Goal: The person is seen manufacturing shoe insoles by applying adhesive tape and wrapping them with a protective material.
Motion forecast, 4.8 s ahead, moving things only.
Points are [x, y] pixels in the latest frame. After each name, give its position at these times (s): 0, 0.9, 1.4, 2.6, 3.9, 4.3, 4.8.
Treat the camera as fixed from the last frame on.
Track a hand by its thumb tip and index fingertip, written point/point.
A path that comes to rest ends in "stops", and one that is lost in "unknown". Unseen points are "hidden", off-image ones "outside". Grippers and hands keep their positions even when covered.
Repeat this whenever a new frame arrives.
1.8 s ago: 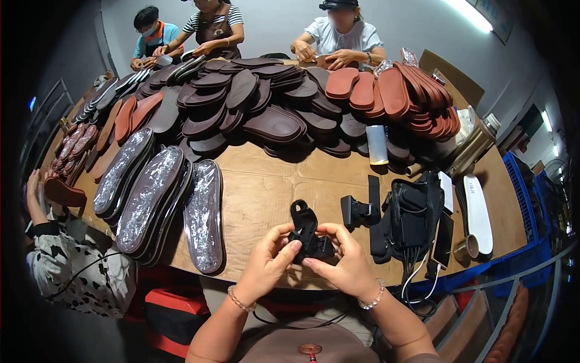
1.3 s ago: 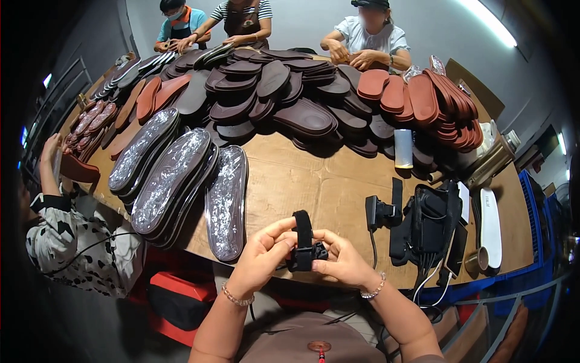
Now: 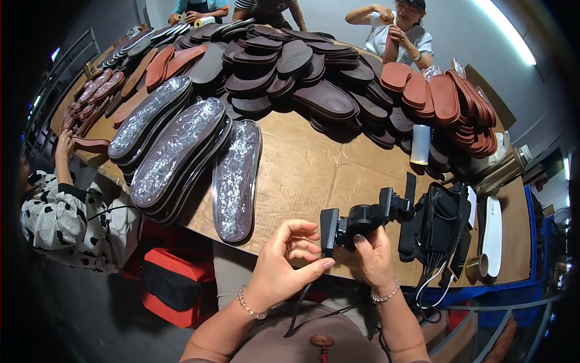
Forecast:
black strap-on wrist camera: [343, 229] [346, 236] [345, 233] [302, 252] [268, 252] [279, 259] [285, 275]
left hand: [331, 263]/[313, 228] [335, 272]/[319, 236] [318, 260]/[310, 234] [314, 213]/[286, 144] [320, 188]/[318, 149] [320, 175]/[315, 150] [306, 181]/[302, 152]
right hand: [354, 237]/[352, 219] [348, 252]/[343, 242] [355, 249]/[355, 231] [301, 269]/[309, 260] [266, 286]/[265, 239] [281, 302]/[281, 272] [274, 284]/[286, 265]

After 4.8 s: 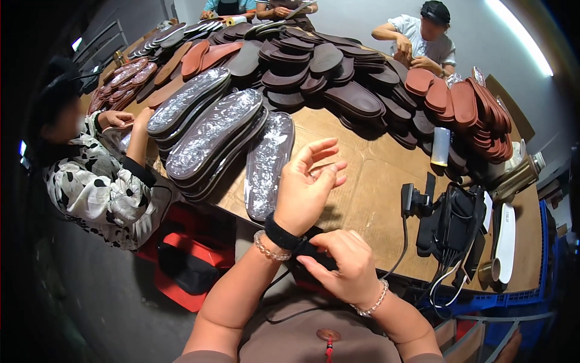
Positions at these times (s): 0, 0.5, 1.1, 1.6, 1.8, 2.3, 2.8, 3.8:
black strap-on wrist camera: [310, 252] [299, 249] [300, 257] [301, 263] [306, 266] [309, 270] [347, 233] [324, 244]
black strap-on wrist camera: [414, 201] [414, 201] [414, 201] [414, 201] [409, 199] [400, 206] [405, 209] [396, 208]
left hand: [336, 167]/[333, 142] [325, 179]/[329, 154] [342, 213]/[354, 192] [336, 186]/[338, 168] [337, 190]/[341, 174] [353, 213]/[362, 193] [397, 225]/[404, 187] [379, 219]/[388, 201]
right hand: [298, 262]/[312, 242] [316, 260]/[315, 240] [254, 262]/[279, 251] [358, 218]/[362, 198] [404, 204]/[429, 186] [391, 214]/[414, 192] [405, 219]/[418, 206] [398, 208]/[404, 204]

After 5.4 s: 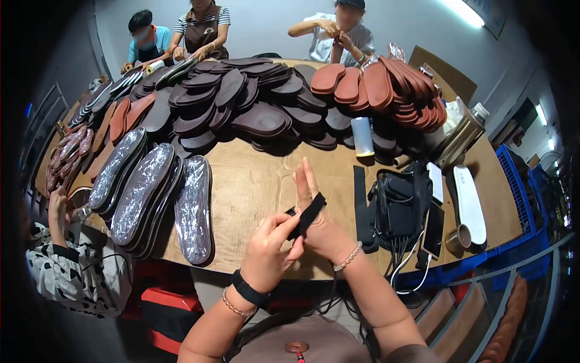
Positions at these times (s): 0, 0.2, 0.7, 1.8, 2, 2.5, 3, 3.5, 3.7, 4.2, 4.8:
black strap-on wrist camera: [256, 295] [256, 296] [253, 302] [255, 306] [254, 307] [252, 310] [258, 323] [262, 326] [256, 316] [266, 305] [257, 298]
black strap-on wrist camera: [305, 218] [306, 217] [303, 211] [295, 230] [289, 229] [292, 232] [311, 252] [320, 255] [318, 248] [319, 250] [326, 253]
left hand: [297, 239]/[299, 217] [297, 240]/[297, 217] [292, 245]/[295, 212] [295, 240]/[288, 234] [296, 245]/[287, 244] [298, 250]/[288, 246] [304, 264]/[293, 257] [314, 265]/[313, 246] [313, 257]/[313, 232] [321, 255]/[312, 240] [291, 241]/[290, 237]
right hand: [295, 215]/[298, 166] [287, 212]/[309, 162] [280, 216]/[292, 172] [289, 211]/[301, 168] [282, 212]/[300, 163] [291, 177]/[307, 143] [276, 196]/[266, 184] [282, 188]/[273, 181] [295, 170]/[287, 166] [290, 170]/[284, 165] [290, 192]/[284, 187]

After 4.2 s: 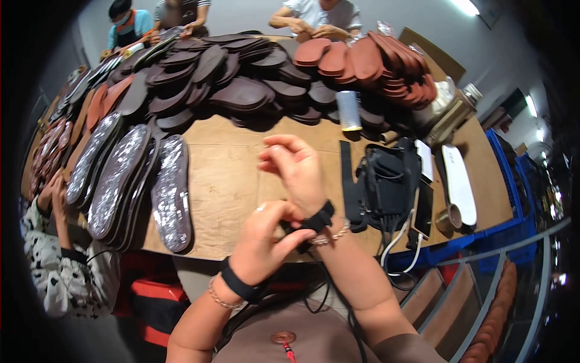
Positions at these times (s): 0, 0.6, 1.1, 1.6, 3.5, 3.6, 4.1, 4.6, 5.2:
black strap-on wrist camera: [252, 293] [242, 285] [243, 295] [227, 311] [173, 302] [167, 300] [170, 282] [157, 287] [168, 303]
black strap-on wrist camera: [305, 231] [310, 234] [316, 242] [324, 242] [335, 274] [335, 280] [337, 320] [349, 167] [230, 176]
left hand: [308, 236]/[297, 220] [275, 222]/[273, 217] [321, 244]/[318, 228] [319, 261]/[318, 230] [215, 251]/[203, 220] [204, 249]/[193, 222] [192, 233]/[182, 200] [170, 238]/[158, 207] [183, 249]/[167, 219]
right hand: [272, 145]/[265, 140] [272, 169]/[265, 163] [253, 202]/[253, 193] [255, 210]/[256, 204] [291, 206]/[285, 189] [297, 311]/[282, 307] [389, 288]/[368, 283] [333, 110]/[350, 92] [186, 176]/[181, 156]

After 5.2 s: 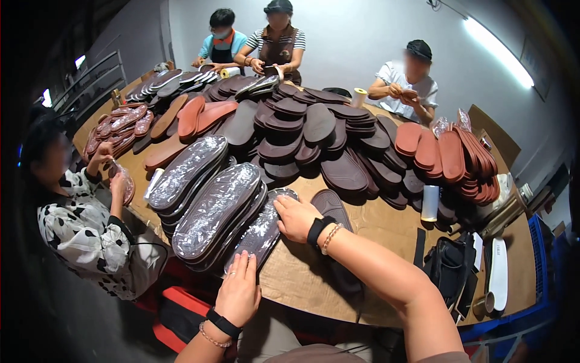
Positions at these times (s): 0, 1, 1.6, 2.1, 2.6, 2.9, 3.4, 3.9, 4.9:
black strap-on wrist camera: [225, 329] [309, 307] [284, 335] [298, 340] [297, 334] [297, 333] [304, 331] [310, 333] [313, 338]
black strap-on wrist camera: [319, 236] [415, 256] [401, 324] [402, 326] [394, 335] [400, 330] [386, 316] [392, 315] [386, 313]
dark brown shoe sole: [337, 227] [329, 231] [322, 244] stops
roll of clear film with yellow core: [430, 203] [426, 199] [394, 247] [387, 276] [368, 293] [370, 305] [358, 281] [365, 284] [377, 274]
left hand: [257, 287]/[251, 257] [357, 299]/[367, 265] [339, 294]/[343, 261] [345, 283]/[354, 265] [343, 283]/[345, 269] [347, 294]/[351, 280] [342, 277]/[340, 265] [345, 277]/[342, 275] [342, 278]/[339, 277]
right hand: [277, 223]/[275, 202] [413, 206]/[422, 201] [392, 260]/[382, 242] [373, 300]/[379, 257] [369, 304]/[367, 279] [386, 276]/[369, 251] [349, 281]/[354, 248] [353, 286]/[357, 259] [356, 276]/[369, 254]

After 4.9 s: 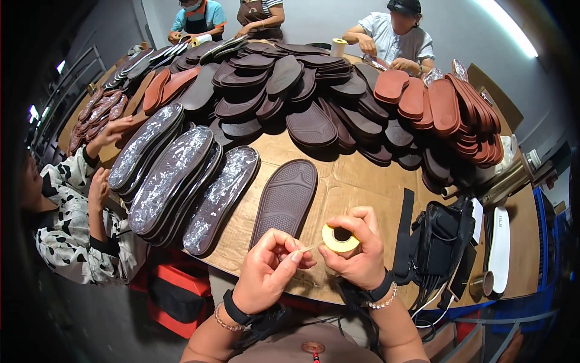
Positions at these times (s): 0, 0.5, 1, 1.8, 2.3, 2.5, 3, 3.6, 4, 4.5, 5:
black strap-on wrist camera: [263, 320] [252, 313] [221, 318] [207, 312] [233, 319] [243, 320] [239, 320] [247, 321] [266, 326] [226, 312] [240, 325]
black strap-on wrist camera: [355, 296] [360, 293] [358, 293] [350, 293] [358, 317] [354, 335] [354, 326] [357, 325] [346, 338] [364, 341] [353, 336]
dark brown shoe sole: [284, 209] [286, 209] [279, 217] [269, 233] [294, 228] [254, 212] [249, 237] [276, 245] [251, 234] [282, 259] [287, 260]
roll of clear film with yellow core: [342, 247] [353, 240] [353, 243] [344, 244] [364, 267] [360, 286] [352, 279] [358, 278] [336, 300] [376, 300] [362, 289]
left hand: [297, 251]/[296, 249] [292, 255]/[276, 214] [250, 276]/[253, 231] [222, 258]/[231, 235] [273, 246]/[272, 216] [210, 231]/[224, 196] [204, 236]/[217, 226] [211, 240]/[218, 217] [292, 261]/[261, 211] [272, 265]/[295, 249] [299, 282]/[310, 253]
right hand: [321, 247]/[333, 221] [330, 241]/[345, 218] [339, 230]/[350, 213] [337, 223]/[339, 208] [368, 254]/[370, 226] [362, 281]/[362, 245] [346, 259]/[349, 237] [348, 263]/[356, 243] [326, 290]/[332, 265] [370, 302]/[383, 262] [341, 283]/[362, 261]

